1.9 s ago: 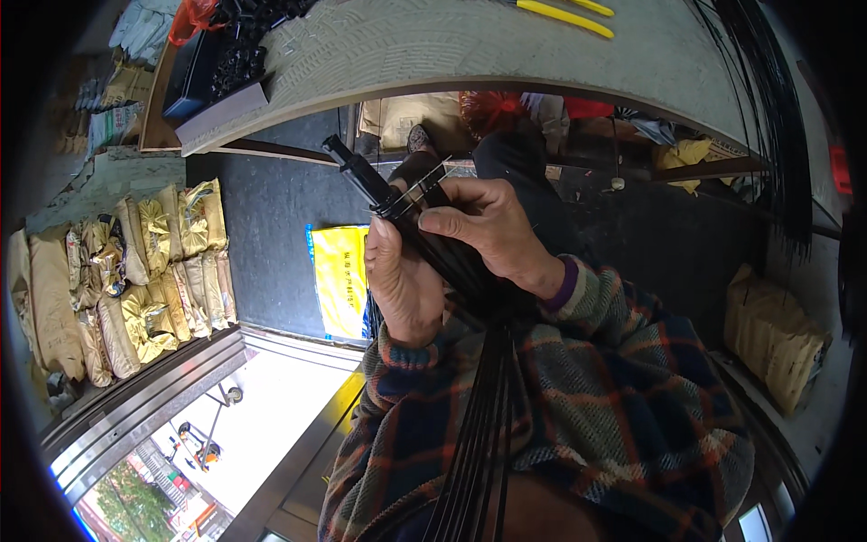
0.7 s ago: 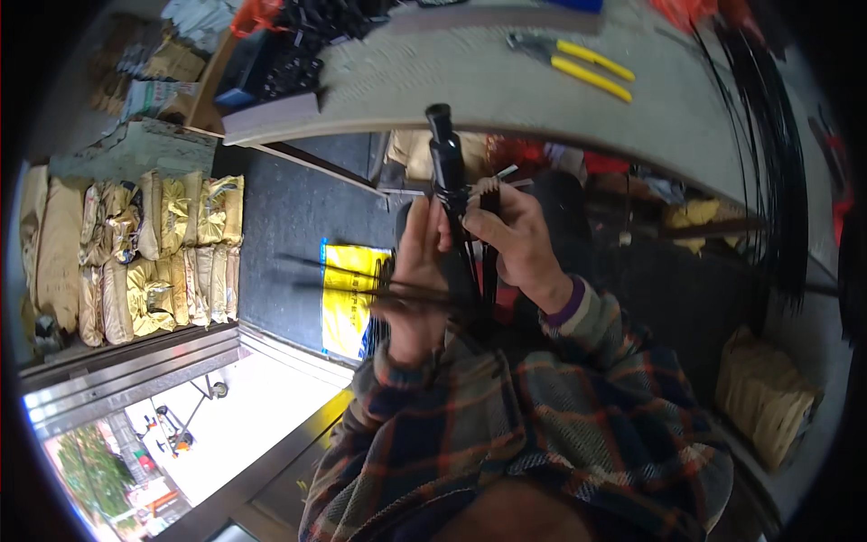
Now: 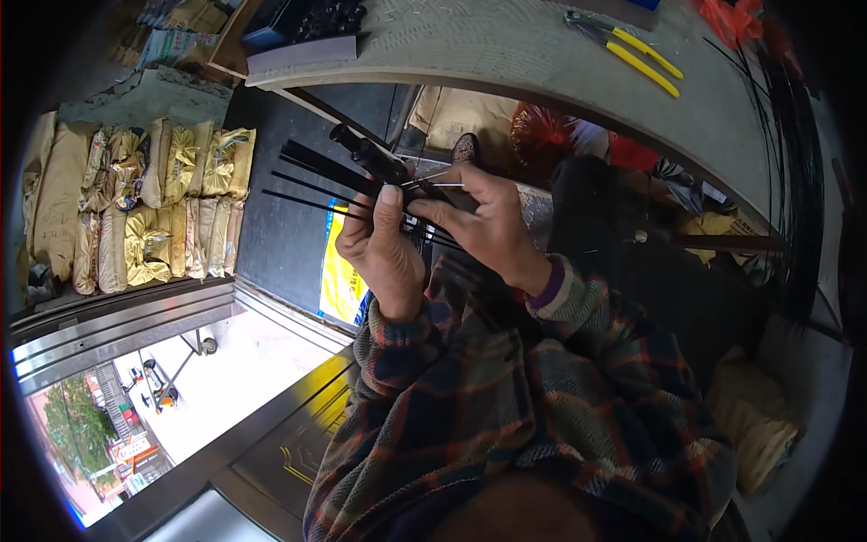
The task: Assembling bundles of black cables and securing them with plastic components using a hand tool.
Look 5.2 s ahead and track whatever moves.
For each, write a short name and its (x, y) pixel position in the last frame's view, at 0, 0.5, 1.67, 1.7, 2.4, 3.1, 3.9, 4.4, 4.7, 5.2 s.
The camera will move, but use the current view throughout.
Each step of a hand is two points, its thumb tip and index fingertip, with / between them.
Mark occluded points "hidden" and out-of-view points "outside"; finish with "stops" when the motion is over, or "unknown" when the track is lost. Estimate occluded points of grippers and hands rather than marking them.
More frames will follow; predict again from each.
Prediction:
black rib bundle with plastic hub: (410, 196) (409, 217) (399, 223) (399, 224) (399, 230) (394, 235) (413, 236) (481, 199) (469, 233) (482, 235)
yellow-handled cutting pliers: (622, 46) (622, 46) (622, 46) (622, 46) (622, 46) (622, 46) (622, 46) (609, 31) (570, 170) (572, 222)
left hand: (390, 189)/(381, 172) (377, 215)/(373, 191) (371, 213)/(372, 195) (371, 212)/(371, 195) (367, 222)/(381, 198) (375, 236)/(393, 200) (442, 225)/(429, 205) (511, 211)/(503, 202) (498, 234)/(487, 224) (492, 242)/(477, 204)
right hand: (418, 207)/(422, 189) (414, 217)/(414, 207) (407, 228)/(418, 210) (407, 227)/(418, 209) (410, 236)/(418, 221) (413, 257)/(425, 242) (433, 232)/(414, 191) (620, 51)/(635, 44) (589, 174)/(580, 150) (588, 182)/(576, 172)

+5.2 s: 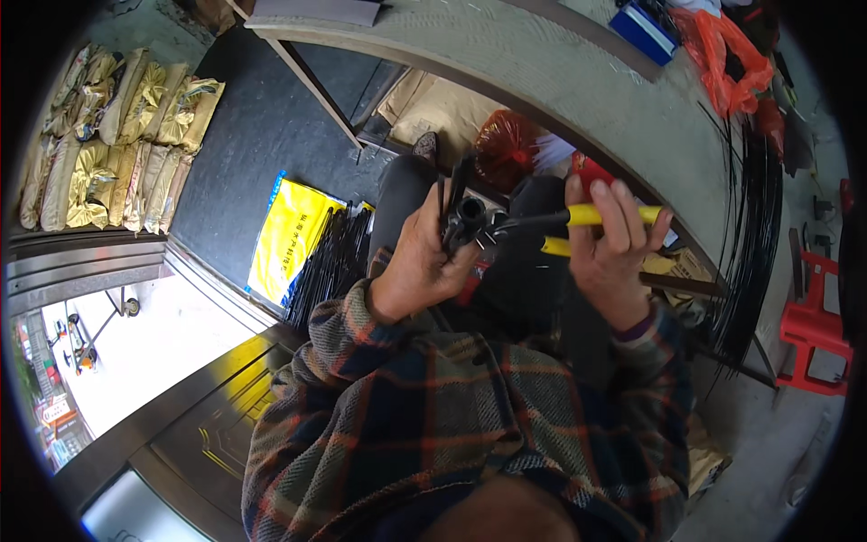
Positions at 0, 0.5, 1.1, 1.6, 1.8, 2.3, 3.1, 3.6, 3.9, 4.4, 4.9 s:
black rib bundle with plastic hub: (465, 226) (466, 275) (460, 283) (459, 269) (453, 254) (405, 233) (392, 242) (384, 225) (377, 226) (396, 247) (406, 229)
yellow-handled cutting pliers: (558, 232) (564, 290) (550, 309) (546, 285) (542, 260) (520, 210) (443, 144) (489, 203) (474, 230) (495, 268) (500, 227)
left hand: (471, 236)/(469, 194) (472, 288)/(492, 218) (480, 325)/(510, 272) (492, 312)/(509, 249) (493, 295)/(493, 236) (465, 260)/(441, 165) (426, 244)/(420, 166) (416, 230)/(400, 149) (414, 231)/(398, 152) (437, 281)/(443, 218) (449, 256)/(444, 210)
right hand: (576, 198)/(571, 187) (580, 297)/(570, 267) (579, 362)/(551, 307) (563, 301)/(560, 263) (567, 269)/(557, 236) (486, 256)/(482, 238) (434, 214)/(439, 204) (500, 187)/(491, 154) (493, 229)/(493, 210) (525, 312)/(506, 250) (547, 234)/(526, 208)

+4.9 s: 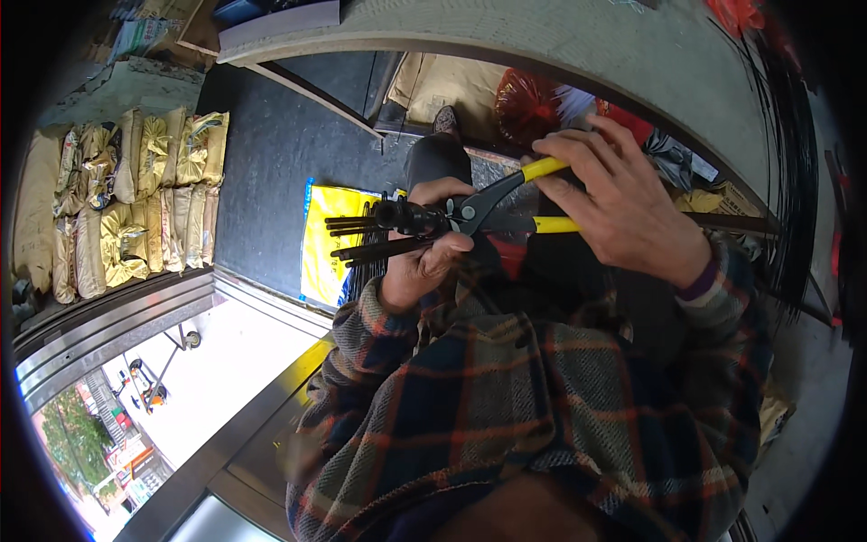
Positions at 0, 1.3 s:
black rib bundle with plastic hub: (427, 224) (395, 181)
yellow-handled cutting pliers: (526, 201) (496, 170)
left hand: (477, 243)/(464, 194) (350, 178)/(413, 155)
right hand: (577, 198)/(548, 176) (514, 197)/(508, 172)

